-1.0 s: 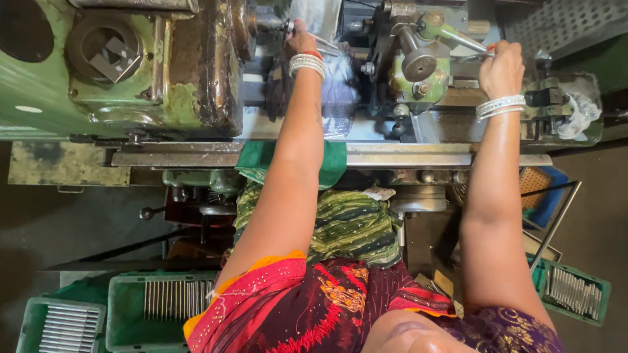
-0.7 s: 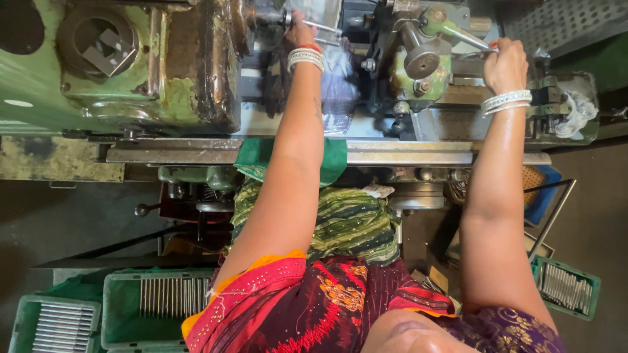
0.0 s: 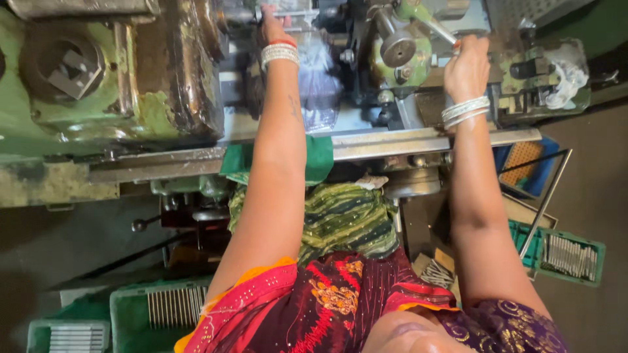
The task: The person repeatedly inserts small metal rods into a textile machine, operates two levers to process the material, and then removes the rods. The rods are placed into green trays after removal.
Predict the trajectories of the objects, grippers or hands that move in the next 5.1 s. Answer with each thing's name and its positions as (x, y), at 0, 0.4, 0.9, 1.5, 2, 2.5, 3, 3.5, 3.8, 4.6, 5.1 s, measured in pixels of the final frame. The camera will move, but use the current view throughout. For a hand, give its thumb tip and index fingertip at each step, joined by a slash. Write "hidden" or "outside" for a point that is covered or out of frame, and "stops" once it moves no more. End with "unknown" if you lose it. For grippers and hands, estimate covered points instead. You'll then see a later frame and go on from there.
metal lever with black knob: (436, 28) (443, 36) (455, 26) (455, 26) (455, 26) hidden hidden hidden hidden hidden hidden
small steel rod: (296, 29) (292, 38) (286, 51) (277, 70) (166, 272) (194, 281) (199, 275) (213, 314) hidden hidden hidden
small steel rod: hidden hidden hidden hidden hidden hidden hidden hidden hidden outside (213, 256)
metal ring clamp: hidden hidden hidden hidden (156, 282) (196, 276) (198, 274) (237, 184) (259, 164) (256, 181) (214, 236)
right hand: (459, 53)/(460, 43) (461, 56)/(459, 46) (581, 93)/(602, 69) (473, 167)/(475, 148) (289, 235)/(286, 230) (211, 268)/(215, 263) (207, 259)/(209, 257) (252, 188)/(254, 187) (275, 172)/(275, 171) (269, 187)/(272, 189) (237, 228)/(238, 237)

